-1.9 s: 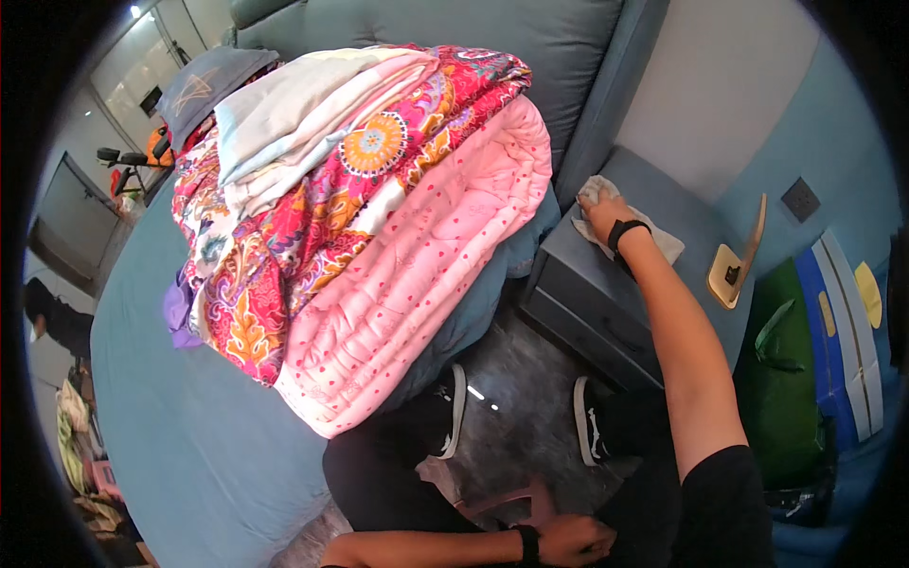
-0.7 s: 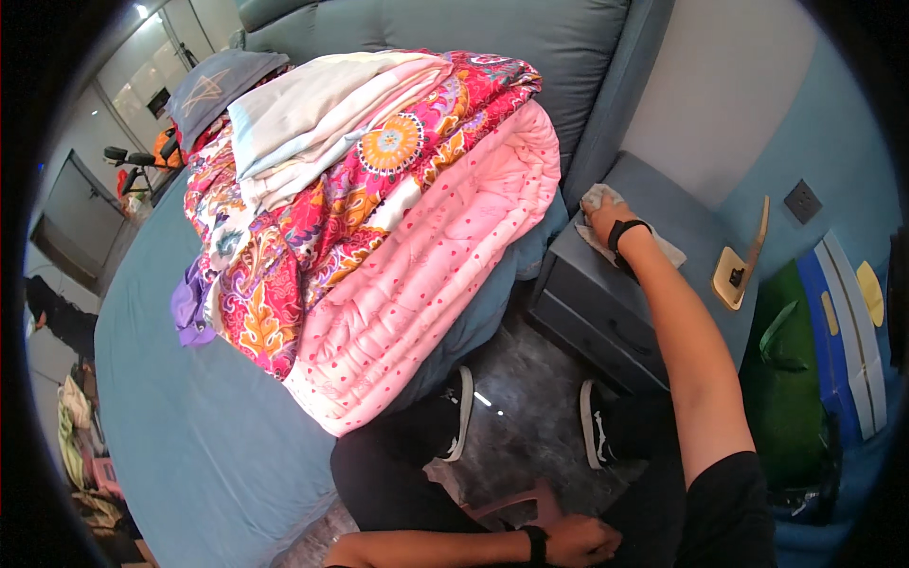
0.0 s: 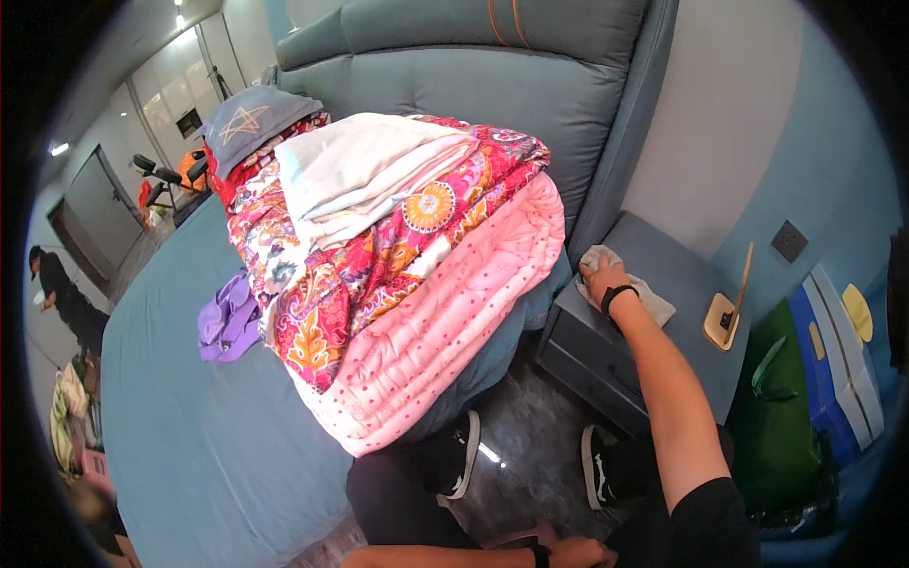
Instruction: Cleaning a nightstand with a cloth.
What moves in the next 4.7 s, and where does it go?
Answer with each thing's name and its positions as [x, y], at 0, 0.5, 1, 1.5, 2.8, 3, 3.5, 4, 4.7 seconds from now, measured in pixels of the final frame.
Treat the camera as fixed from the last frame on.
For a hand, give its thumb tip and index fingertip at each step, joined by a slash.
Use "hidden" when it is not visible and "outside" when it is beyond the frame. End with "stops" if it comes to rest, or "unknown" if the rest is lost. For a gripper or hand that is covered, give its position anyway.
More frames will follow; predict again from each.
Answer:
grey cleaning cloth: [615, 278] [616, 279] [617, 283] [630, 277] [603, 291] [610, 289] [603, 294] [606, 292] [601, 299]
right hand: [588, 279]/[580, 268] [587, 275]/[583, 266] [583, 279]/[583, 268] [593, 263]/[603, 252] [566, 288]/[569, 281] [570, 273]/[587, 264] [563, 291]/[575, 281] [565, 281]/[578, 269] [566, 296]/[559, 286]

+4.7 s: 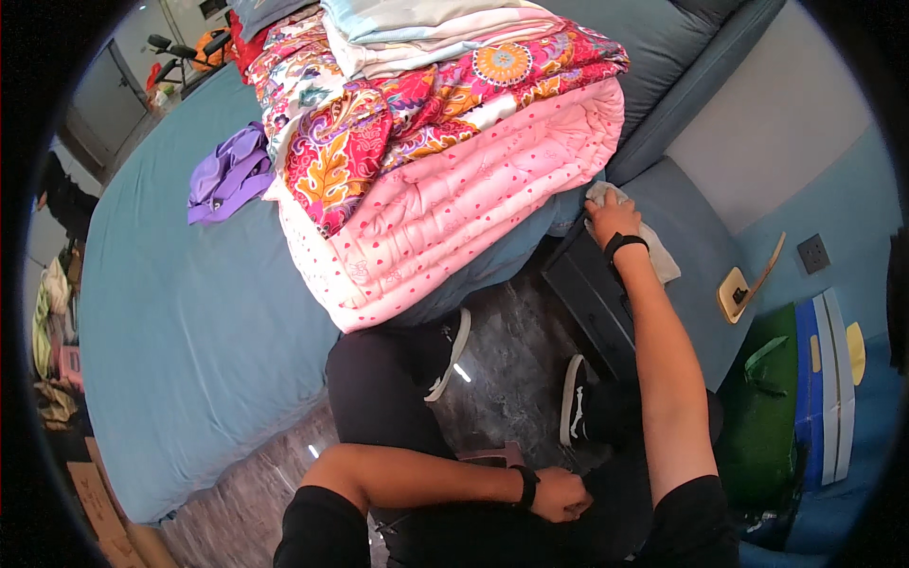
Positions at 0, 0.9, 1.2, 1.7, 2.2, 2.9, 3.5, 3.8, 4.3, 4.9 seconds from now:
grey cleaning cloth: [629, 227] [628, 236] [628, 234] [634, 281] [590, 255] [579, 279] [588, 299] [601, 326] [610, 345] [622, 365]
left hand: [572, 516]/[570, 509] [573, 509]/[572, 504] [574, 517]/[570, 511] [580, 511]/[576, 504] [572, 509]/[567, 502] [577, 509]/[572, 504] [568, 501]/[562, 497] [564, 503]/[559, 497] [567, 502]/[560, 494] [561, 489]/[556, 483]
right hand: [595, 213]/[590, 202] [596, 230]/[587, 215] [602, 229]/[591, 217] [616, 286]/[600, 273] [585, 266]/[575, 244] [579, 295]/[570, 282] [578, 312]/[575, 305] [599, 340]/[594, 327] [617, 336]/[605, 319] [626, 359]/[618, 343]

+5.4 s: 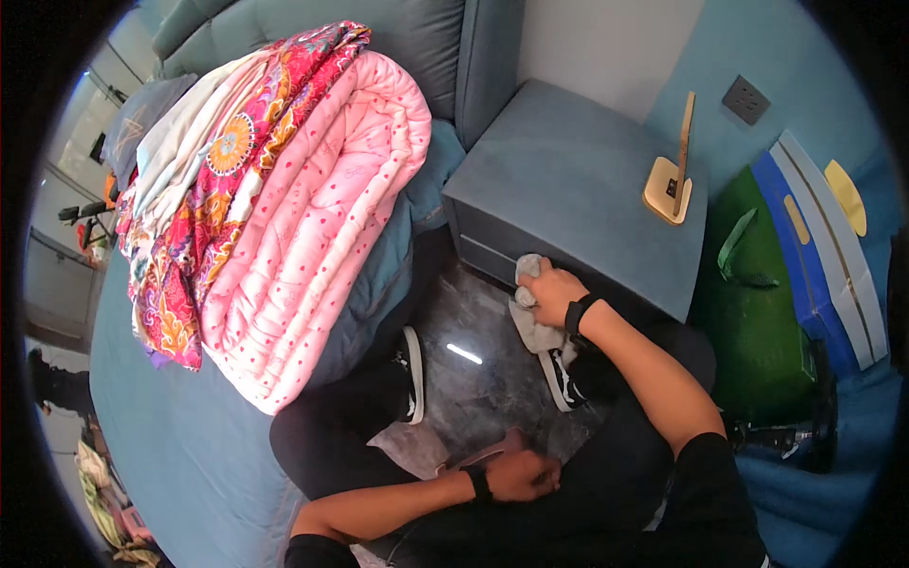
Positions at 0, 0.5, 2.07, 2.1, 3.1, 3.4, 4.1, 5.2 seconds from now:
grey cleaning cloth: [533, 310] [565, 329] [535, 302] stops
right hand: [541, 308]/[524, 283] [564, 315]/[549, 296] [543, 296]/[540, 260] [545, 296]/[541, 260] [543, 300]/[536, 266] [551, 300]/[544, 267] [545, 299]/[535, 260] [554, 300]/[548, 271]

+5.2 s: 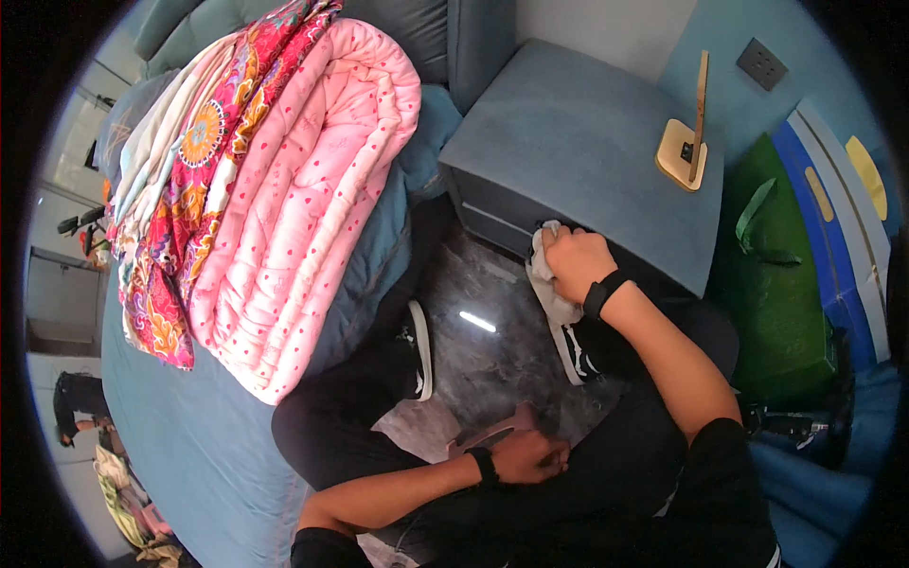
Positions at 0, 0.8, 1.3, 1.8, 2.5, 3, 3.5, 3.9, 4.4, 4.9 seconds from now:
grey cleaning cloth: [544, 274] [511, 301] [512, 259] [535, 270] [528, 264] [481, 230] [548, 279] [633, 328] [596, 316] [638, 329]
upper nightstand drawer: [557, 234] [546, 258] [536, 241] stops
left hand: [561, 468]/[559, 460] [560, 467]/[559, 458] [561, 466]/[560, 457] [563, 468]/[560, 460] [571, 464]/[565, 458] [592, 474]/[584, 464] [576, 472]/[572, 463] stops
right hand: [563, 273]/[556, 241] [531, 311]/[506, 265] [531, 258]/[536, 208] [553, 266]/[545, 234] [546, 257]/[510, 216] [475, 206]/[438, 170] [555, 261]/[531, 210] [651, 317]/[635, 269] [617, 290]/[581, 238] [662, 317]/[660, 285]

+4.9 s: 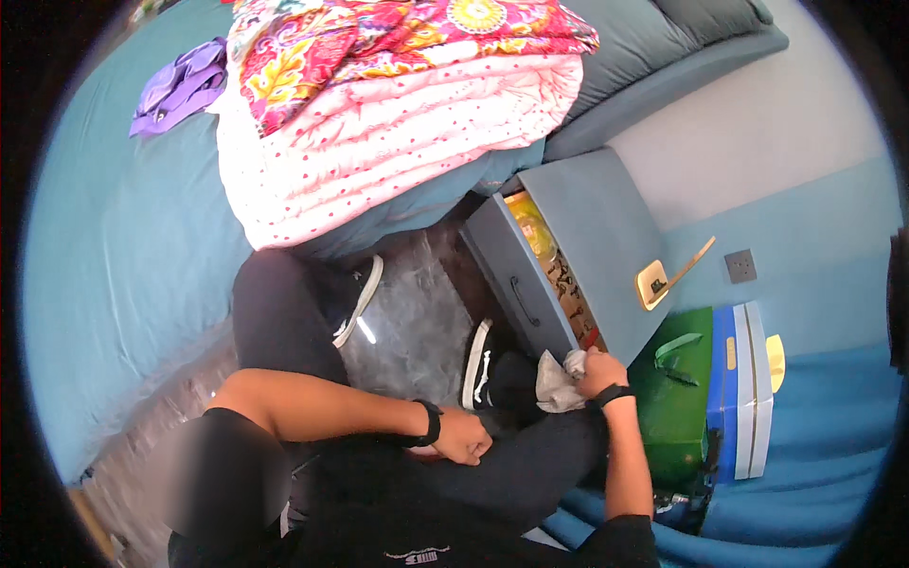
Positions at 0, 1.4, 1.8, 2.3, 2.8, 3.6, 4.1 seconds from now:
grey cleaning cloth: [560, 381] [541, 331] [568, 316] [529, 333] [481, 307] [479, 332] [462, 335]
upper nightstand drawer: [528, 284] [524, 265] [566, 276] stops
lower nightstand drawer: hidden hidden hidden [532, 282] [532, 282] [518, 292] [507, 298]
left hand: [475, 464]/[472, 456] [509, 458]/[502, 454] [487, 455]/[485, 454] [477, 464]/[474, 459] [482, 463]/[482, 460] [474, 473]/[476, 470] [472, 478]/[474, 474]
right hand: [582, 380]/[591, 358] [551, 332]/[544, 323] [549, 314]/[547, 301] [533, 341]/[522, 320] [494, 295]/[500, 282] [489, 323]/[498, 311] [474, 332]/[484, 325]

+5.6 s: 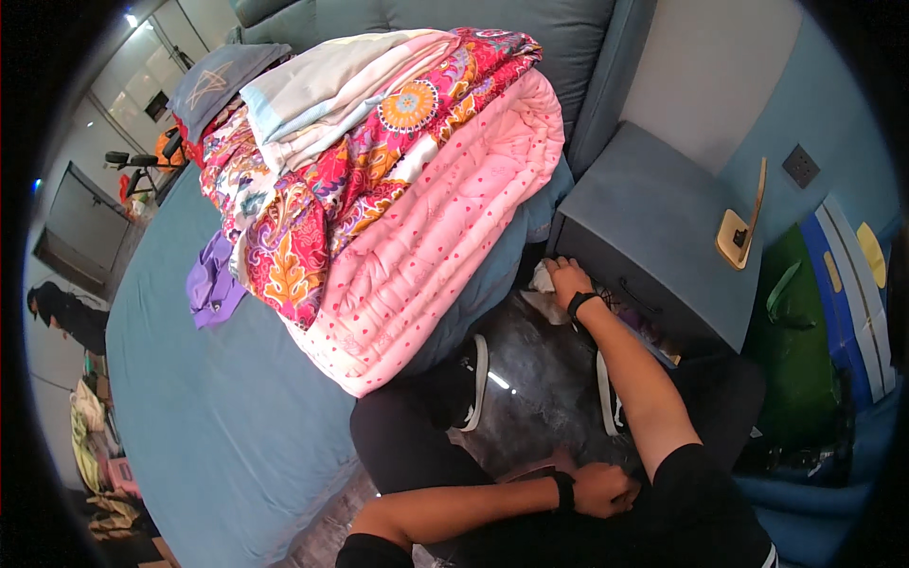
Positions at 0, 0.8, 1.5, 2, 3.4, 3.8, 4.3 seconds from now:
grey cleaning cloth: [544, 291] [607, 342] [654, 378] [657, 383] [562, 305] [579, 276] [550, 292]
left hand: [627, 504]/[623, 502] [618, 503]/[616, 499] [619, 506]/[614, 501] [617, 507]/[614, 501] [641, 503]/[635, 499] [621, 512]/[607, 512] [639, 499]/[638, 495]
right hand: [557, 291]/[547, 261] [620, 335]/[618, 316] [658, 351]/[660, 343] [666, 366]/[666, 350] [541, 282]/[533, 269] [532, 282]/[529, 270] [545, 280]/[541, 269]

